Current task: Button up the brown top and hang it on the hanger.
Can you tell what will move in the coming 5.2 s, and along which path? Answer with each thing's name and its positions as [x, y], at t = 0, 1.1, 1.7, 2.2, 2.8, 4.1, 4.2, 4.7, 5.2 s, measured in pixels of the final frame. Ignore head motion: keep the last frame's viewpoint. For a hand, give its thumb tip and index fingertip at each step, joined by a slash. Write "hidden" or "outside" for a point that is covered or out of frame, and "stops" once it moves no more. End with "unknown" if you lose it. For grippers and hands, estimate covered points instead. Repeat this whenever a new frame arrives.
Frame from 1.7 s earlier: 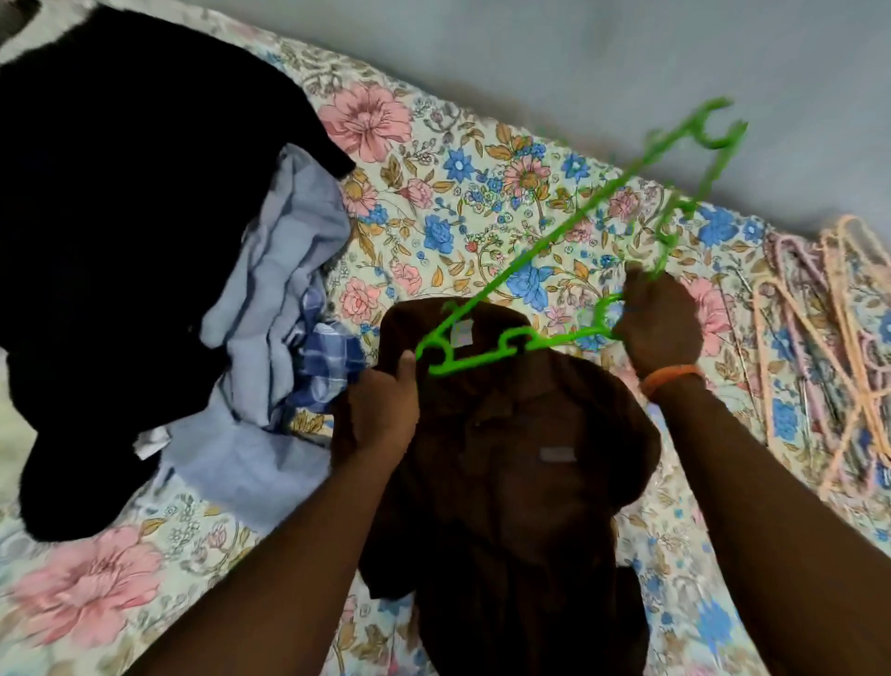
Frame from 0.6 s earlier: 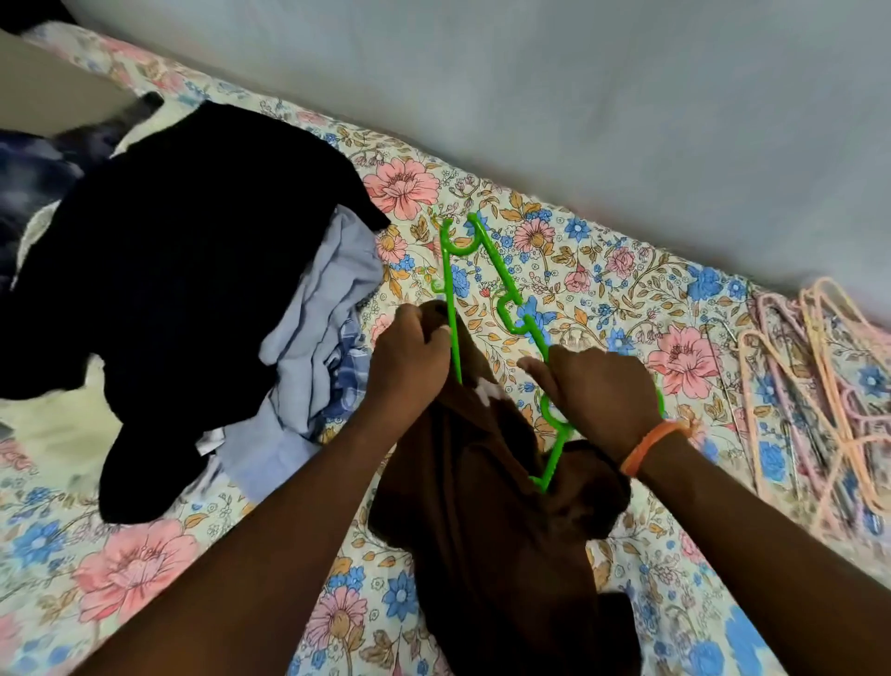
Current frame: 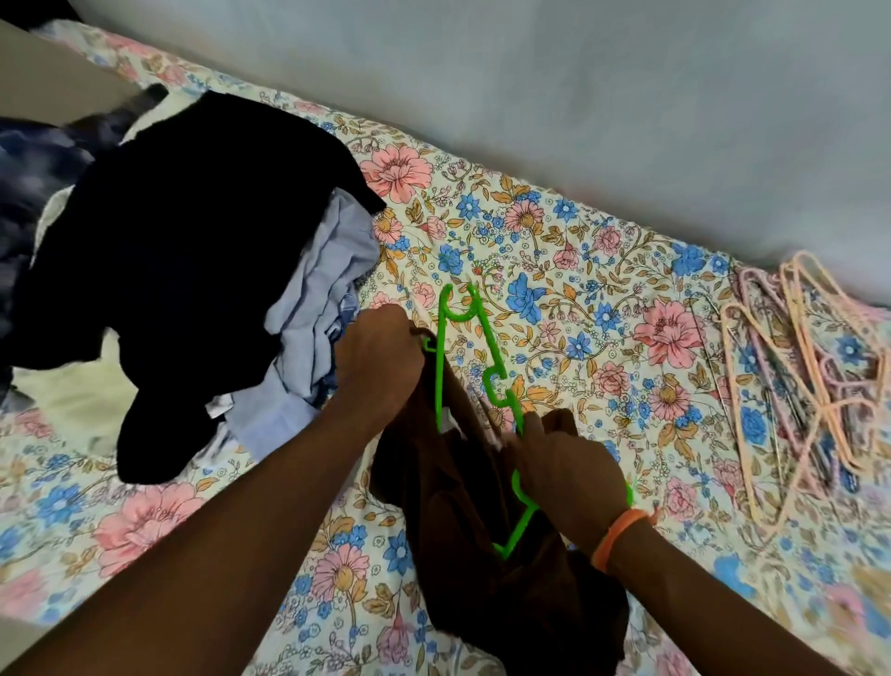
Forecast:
green plastic hanger: [487, 425] [502, 468] [501, 468] [547, 522] [535, 457] [538, 441] stops
brown polo top: [494, 537] [478, 554] [483, 548] [498, 550] [509, 525] [506, 519] [507, 522] [510, 512] [503, 490]
left hand: [405, 328]/[399, 340] [442, 359]/[441, 365] [426, 333]/[416, 351] [500, 355]/[482, 357] [495, 505]/[481, 468] [473, 555]/[453, 520] [479, 539]/[456, 505] [463, 491]/[465, 473] [500, 485]/[502, 486]
right hand: [510, 434]/[523, 412] [512, 485]/[525, 401] [510, 472]/[520, 394] [512, 465]/[482, 411] [548, 462]/[582, 430] [604, 388]/[603, 388] [595, 400]/[598, 400] [491, 501]/[498, 511] [518, 483]/[519, 486]

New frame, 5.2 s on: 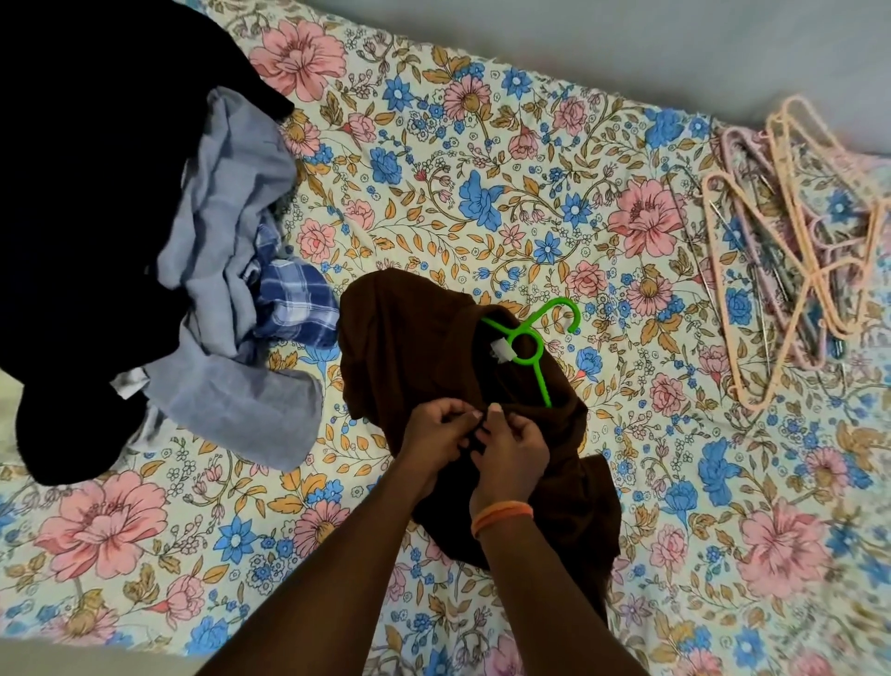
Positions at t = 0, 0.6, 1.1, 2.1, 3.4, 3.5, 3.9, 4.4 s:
green plastic hanger: [518, 355] [518, 355] [518, 355] [518, 355] [515, 361] [519, 354] [700, 326] hidden
brown polo top: [480, 418] [479, 425] [481, 430] [481, 436] [493, 446] [495, 443] [693, 525] hidden
left hand: [477, 414]/[479, 414] [473, 407]/[478, 420] [481, 406]/[483, 412] [475, 412]/[486, 411] [477, 409]/[464, 379] [488, 408]/[467, 372] [565, 305]/[539, 240] unknown
right hand: [496, 408]/[497, 412] [490, 422]/[479, 417] [495, 425]/[497, 414] [491, 424]/[488, 422] [544, 309]/[551, 312] [550, 300]/[553, 311] [760, 271]/[757, 280] unknown

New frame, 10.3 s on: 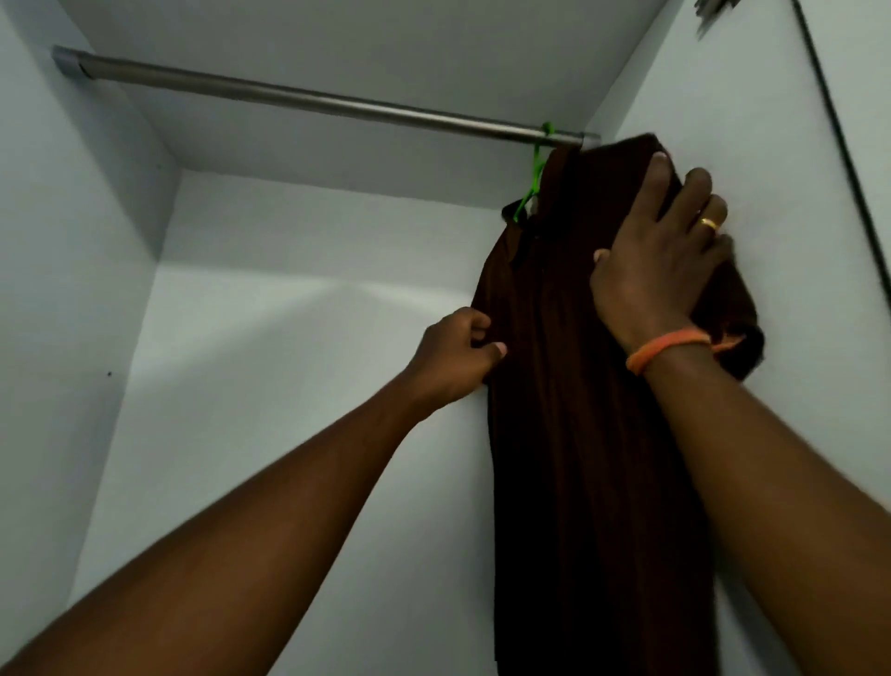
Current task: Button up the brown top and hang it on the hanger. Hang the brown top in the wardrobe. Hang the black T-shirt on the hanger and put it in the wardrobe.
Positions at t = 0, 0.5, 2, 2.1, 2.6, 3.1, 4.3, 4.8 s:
brown polo top: [606, 411] [667, 493] hidden hidden hidden hidden hidden hidden
left hand: [502, 347]/[486, 322] outside unknown
right hand: [602, 265]/[663, 174] outside unknown

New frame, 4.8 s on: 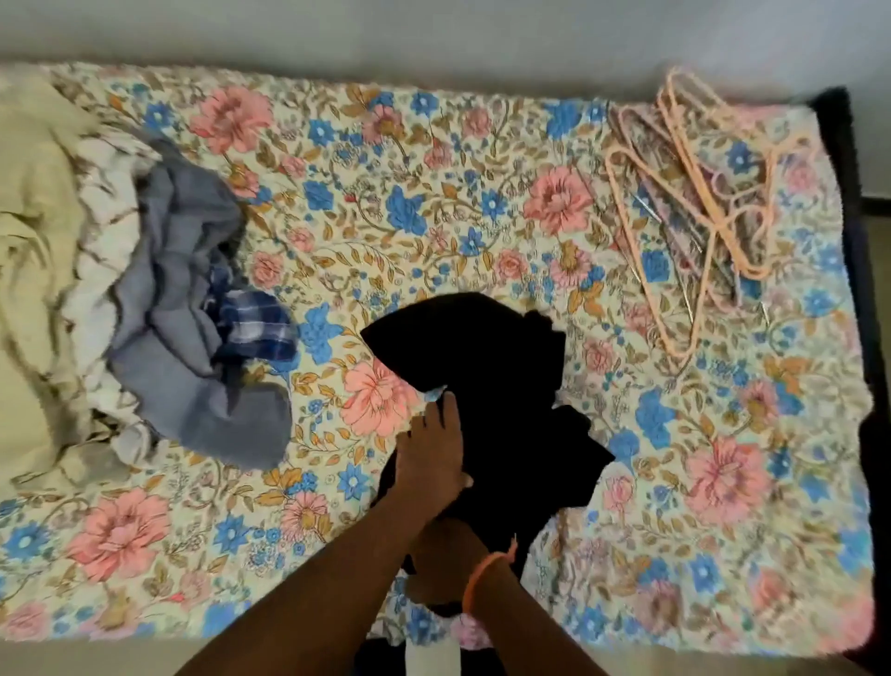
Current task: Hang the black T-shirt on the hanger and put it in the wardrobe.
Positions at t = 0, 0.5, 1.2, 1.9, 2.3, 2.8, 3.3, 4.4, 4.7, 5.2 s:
black printed T-shirt: [494, 425] [434, 450] [446, 443] [458, 450] [454, 447] [452, 448] [447, 437] hidden hidden hidden
peach plastic hanger: [663, 248] [663, 248] [663, 248] [667, 234] [625, 268] [546, 318] [591, 294] hidden hidden hidden
left hand: [468, 470]/[446, 398] [279, 435]/[277, 439] [433, 359]/[410, 363] [485, 371]/[461, 360] [464, 340]/[455, 338] [442, 364]/[426, 349] [406, 270]/[386, 295] unknown
right hand: [410, 566]/[407, 531] [503, 393]/[543, 355] [505, 357]/[528, 351] [663, 309]/[678, 318] [636, 339]/[663, 323] [566, 305]/[573, 276] [641, 229]/[654, 211] unknown

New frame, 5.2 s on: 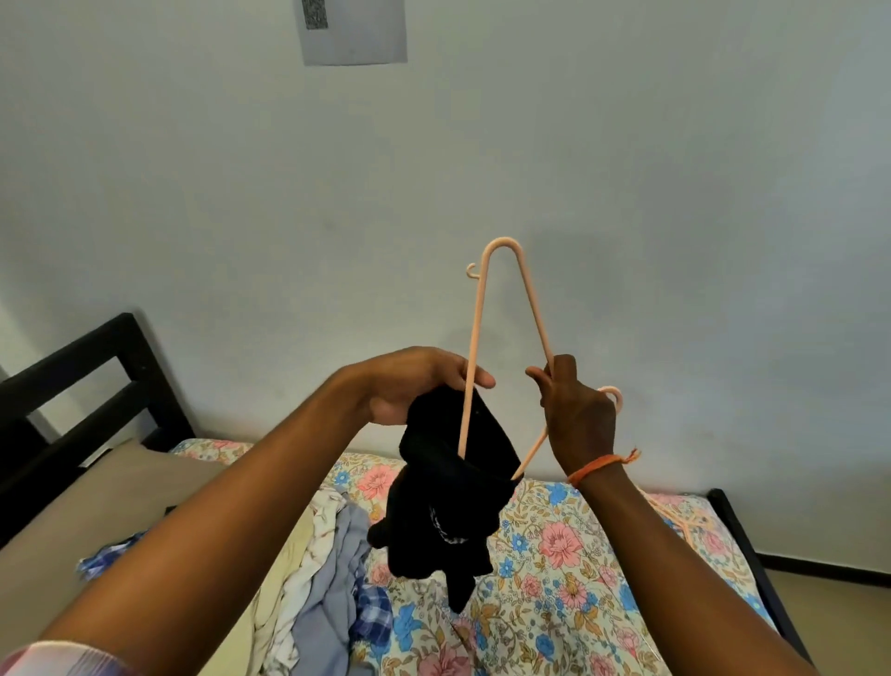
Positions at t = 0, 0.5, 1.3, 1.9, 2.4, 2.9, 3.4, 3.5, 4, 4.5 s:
black printed T-shirt: [445, 495] [431, 515] [453, 488] [519, 579] [533, 538] [502, 495] [553, 527] [558, 526] [592, 524] [551, 486]
peach plastic hanger: [508, 390] [490, 402] [480, 424] [558, 446] [561, 420] [556, 391] [590, 401] [599, 404] [655, 391] [660, 396]
left hand: [464, 384]/[490, 389] [418, 387]/[446, 345] [427, 376]/[436, 353] [507, 431]/[524, 409] [510, 414]/[516, 416] [498, 359]/[509, 362] [522, 362]/[550, 363] [535, 364]/[563, 365] [502, 396]/[457, 359] [452, 329]/[456, 342]
right hand: [527, 373]/[551, 375] [521, 397]/[526, 402] [519, 455]/[510, 437] [532, 437]/[536, 422] [557, 426]/[552, 410] [627, 432]/[629, 444] [647, 441]/[661, 457] [653, 411]/[676, 390] [661, 353]/[655, 368] [661, 368]/[641, 369]

